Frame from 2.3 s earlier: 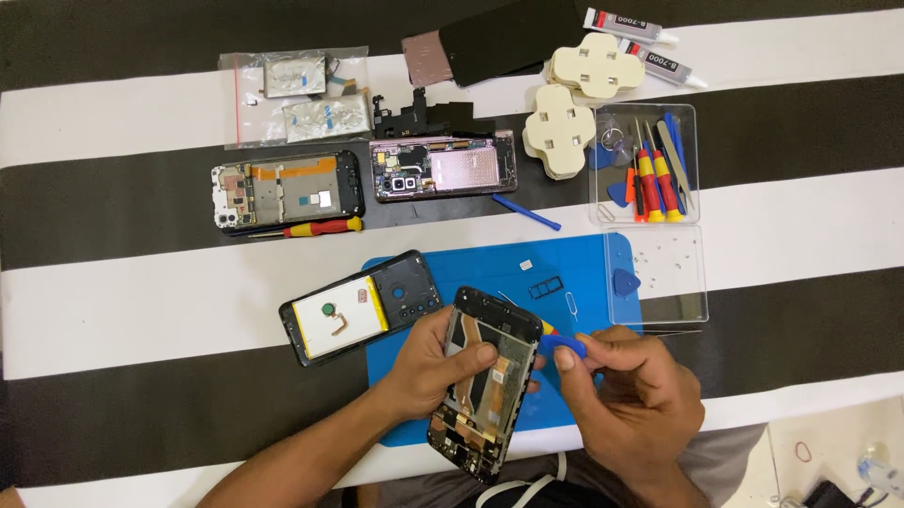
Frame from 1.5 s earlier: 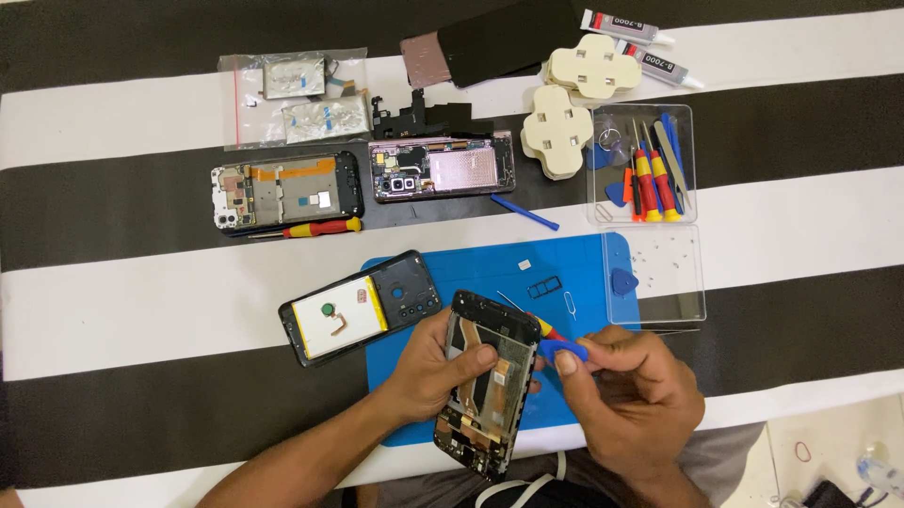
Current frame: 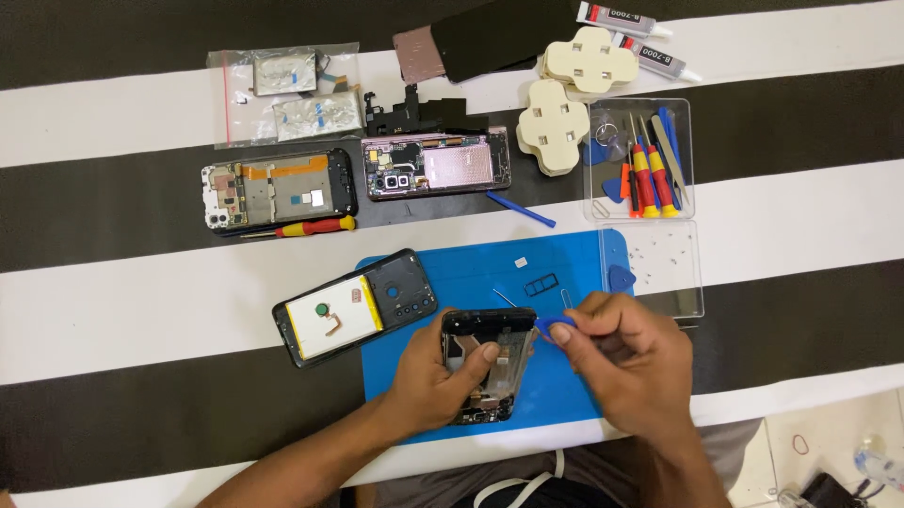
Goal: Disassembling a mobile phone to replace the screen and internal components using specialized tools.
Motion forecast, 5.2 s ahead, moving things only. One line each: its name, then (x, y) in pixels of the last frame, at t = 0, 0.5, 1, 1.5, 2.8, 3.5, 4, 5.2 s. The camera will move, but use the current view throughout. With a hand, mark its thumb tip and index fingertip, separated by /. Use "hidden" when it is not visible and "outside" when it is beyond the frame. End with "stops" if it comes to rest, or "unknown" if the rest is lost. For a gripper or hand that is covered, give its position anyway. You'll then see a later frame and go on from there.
opened phone with cracked black screen: (484, 365) (485, 361) (484, 367) (482, 364) (482, 366) (497, 375) (500, 376) (481, 355)
blue triangular pry pick: (554, 327) (545, 323) (552, 324) (544, 327) (546, 313) (561, 359) (560, 360) (575, 275)
left hand: (492, 348)/(478, 345) (491, 346)/(478, 346) (491, 349)/(477, 349) (489, 345)/(479, 340) (489, 342)/(478, 343) (499, 375)/(499, 344) (501, 378)/(498, 350) (490, 339)/(479, 333)
right hand: (553, 335)/(569, 340) (543, 327)/(571, 347) (553, 328)/(575, 333) (543, 330)/(562, 345) (551, 309)/(563, 312) (563, 360)/(559, 348) (579, 368)/(566, 354) (584, 286)/(574, 268)

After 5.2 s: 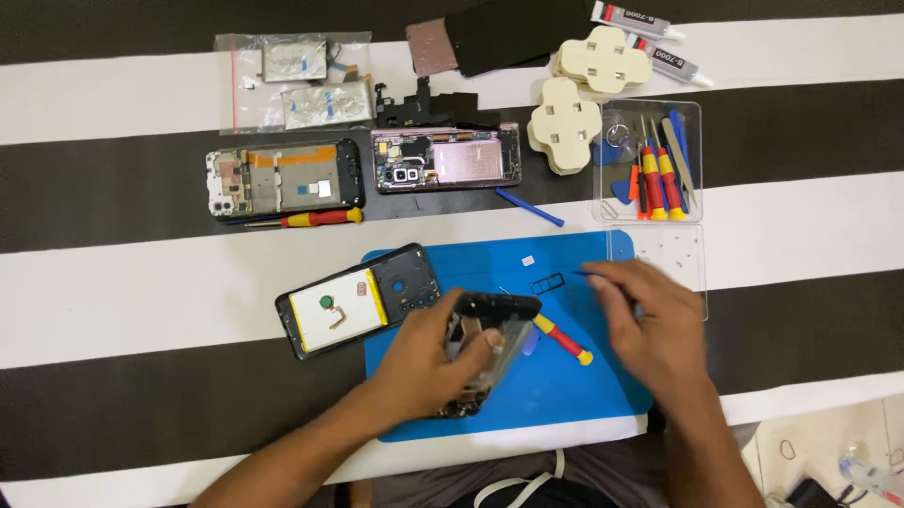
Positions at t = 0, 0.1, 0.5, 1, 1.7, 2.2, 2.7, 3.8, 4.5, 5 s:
opened phone with cracked black screen: (487, 351) (472, 347) (448, 334) (452, 344) (457, 354) (460, 370) (479, 395) (503, 407) (502, 400) (488, 404)
blue triangular pry pick: (583, 274) (552, 278) (529, 267) stops
thin black-handled screwdriver: (641, 182) (641, 182) (641, 182) (641, 182) (638, 255) (636, 324) (616, 387) (650, 400) (631, 336) (567, 391)
left hand: (498, 335)/(486, 330) (477, 315)/(476, 310) (463, 296)/(452, 304) (470, 309)/(467, 311) (474, 311)/(481, 313) (481, 337)/(500, 306) (490, 356)/(482, 359) (508, 394)/(509, 372) (507, 389)/(510, 364) (477, 341)/(481, 305)
right hand: (593, 285)/(584, 267) (564, 283)/(551, 273) (546, 353)/(562, 323) (609, 330)/(612, 313) (637, 194)/(651, 189) (642, 330)/(646, 311) (598, 402)/(597, 378) (646, 400)/(626, 385) (624, 343)/(605, 343) (569, 401)/(568, 384)

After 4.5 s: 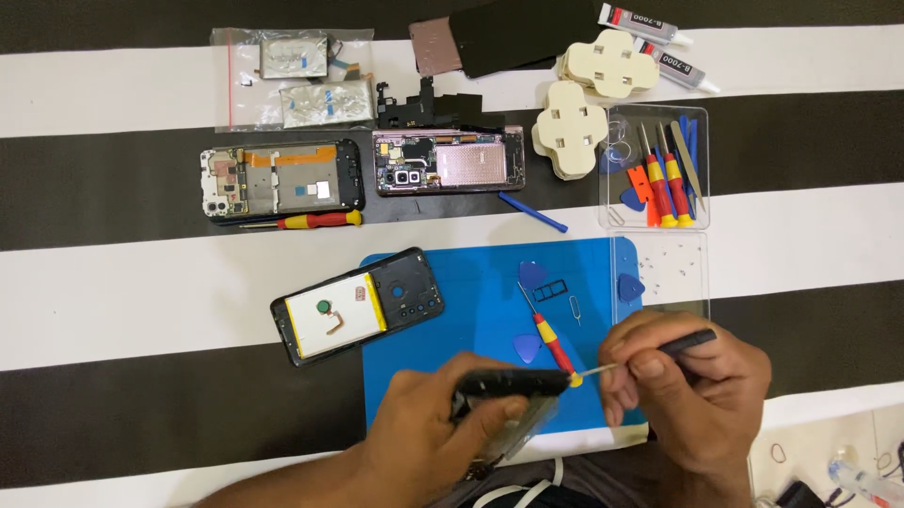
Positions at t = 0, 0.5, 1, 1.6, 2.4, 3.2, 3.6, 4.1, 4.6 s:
opened phone with cracked black screen: (507, 412) (494, 418) (485, 427) (490, 435) (562, 467) (600, 466) (607, 483) (604, 470) (592, 448)
thin black-handled screwdriver: (647, 354) (579, 408) (560, 411) (563, 403) (692, 434) (728, 437) (733, 454) (675, 409) (609, 392)
left hand: (512, 401)/(514, 375) (483, 352)/(486, 315) (477, 390)/(476, 331) (483, 400)/(487, 337) (552, 420)/(547, 360) (570, 399)/(592, 364) (571, 424)/(596, 387) (585, 405)/(609, 382) (560, 391)/(577, 352)
right hand: (638, 359)/(617, 358) (578, 418)/(578, 399) (558, 415)/(557, 405) (558, 407)/(553, 402) (691, 452)/(699, 424) (683, 417)/(681, 418) (711, 469)/(687, 434) (659, 419)/(649, 432) (613, 400)/(631, 442)

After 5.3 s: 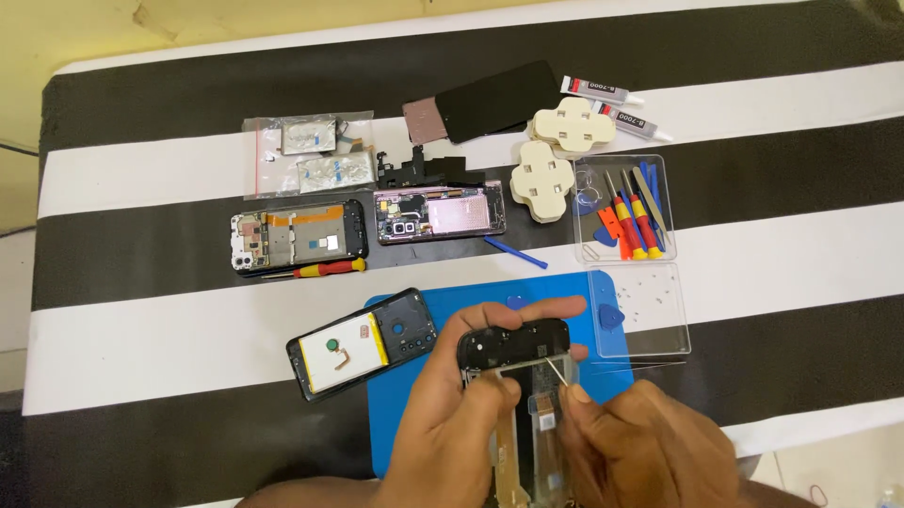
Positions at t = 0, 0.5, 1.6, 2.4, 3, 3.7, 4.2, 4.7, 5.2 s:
opened phone with cracked black screen: (525, 426) (524, 419) (516, 407) (522, 406) (530, 418) (526, 410) (519, 405) (498, 384) (487, 388)
thin black-handled screwdriver: (576, 394) (575, 383) (561, 364) (565, 355) (573, 369) (558, 361) (546, 355) (525, 326) (493, 332)
left hand: (511, 372)/(517, 335) (525, 351)/(516, 329) (521, 333)/(509, 312) (529, 324)/(513, 305) (538, 337)/(529, 319) (521, 340)/(526, 313) (510, 333)/(512, 306) (487, 305)/(493, 285) (468, 316)/(474, 294)
right hand: (574, 411)/(568, 402) (565, 407)/(576, 431) (549, 369)/(560, 378) (561, 360)/(578, 376) (572, 387)/(573, 393) (555, 372)/(577, 389) (541, 363)/(555, 376) (517, 338)/(520, 326) (502, 352)/(506, 358)

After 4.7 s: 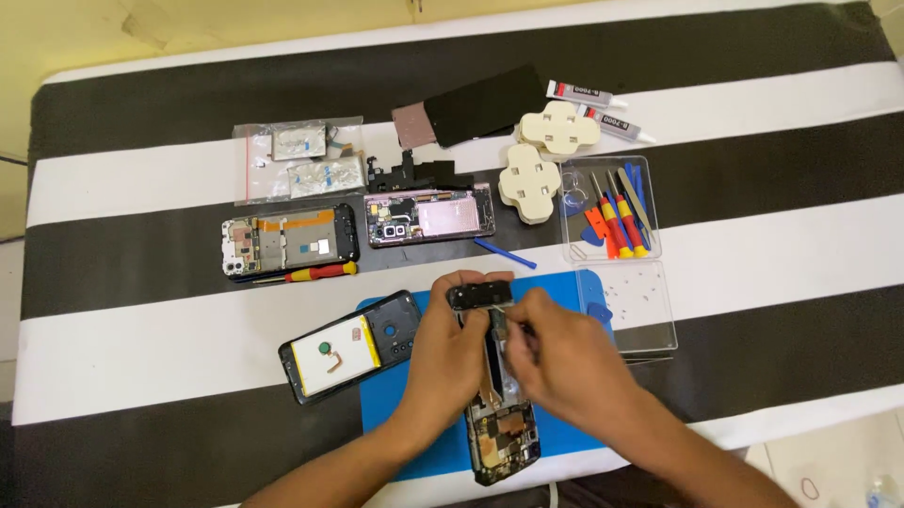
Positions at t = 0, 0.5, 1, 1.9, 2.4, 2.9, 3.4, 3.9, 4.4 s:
opened phone with cracked black screen: (493, 382) (482, 386) (480, 384) (483, 383) (490, 391) (491, 397) (490, 402) (489, 410) (498, 415)
thin black-handled screwdriver: (520, 325) (488, 331) (486, 334) (602, 330) (651, 356) (624, 380) (622, 395) (599, 397) (574, 376)
left hand: (481, 304)/(487, 285) (464, 316)/(469, 294) (464, 317)/(467, 293) (487, 345)/(495, 326) (489, 380)/(504, 356) (490, 388)/(502, 364) (484, 385)/(498, 359) (490, 383)/(499, 360) (497, 383)/(506, 359)
right hand: (512, 337)/(514, 325) (497, 352)/(501, 357) (489, 356)/(494, 346) (588, 333)/(597, 319) (656, 371)/(634, 353) (627, 380)/(672, 352) (623, 394)/(673, 384) (593, 395)/(651, 383) (568, 379)/(615, 366)

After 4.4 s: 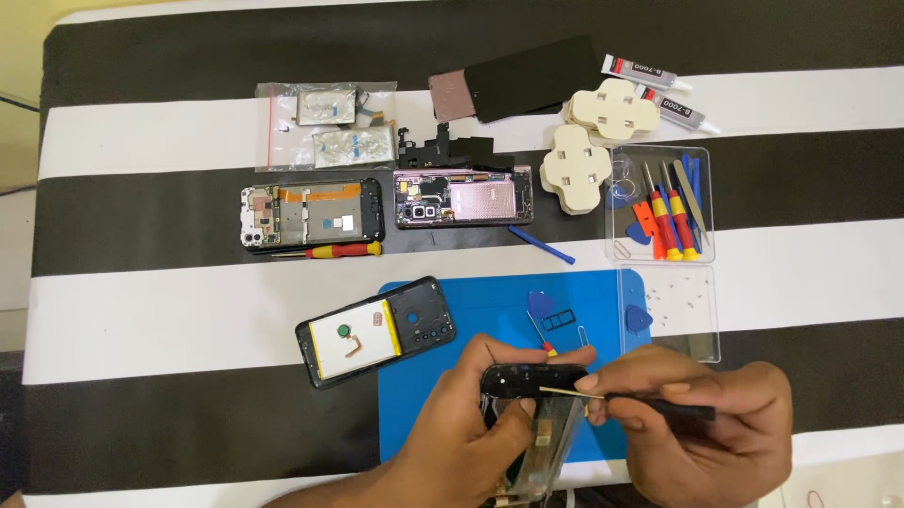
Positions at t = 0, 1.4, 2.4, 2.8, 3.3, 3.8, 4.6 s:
opened phone with cracked black screen: (531, 430) (516, 348) (497, 318) (478, 334) (478, 313) (485, 313) (471, 323)
thin black-handled screwdriver: (629, 402) (552, 397) (589, 398) (526, 415) hidden hidden (651, 469)
left hand: (531, 395)/(543, 369) (517, 327)/(491, 258) (509, 297)/(446, 240) (490, 292)/(493, 252) (466, 268)/(464, 251) (463, 273)/(457, 239) (427, 276)/(481, 239)
right hand: (621, 406)/(680, 397) (525, 412)/(540, 372) (559, 399)/(540, 373) (487, 438)/(491, 366) (529, 399)/(517, 355) (545, 378)/(539, 338) (667, 463)/(640, 449)

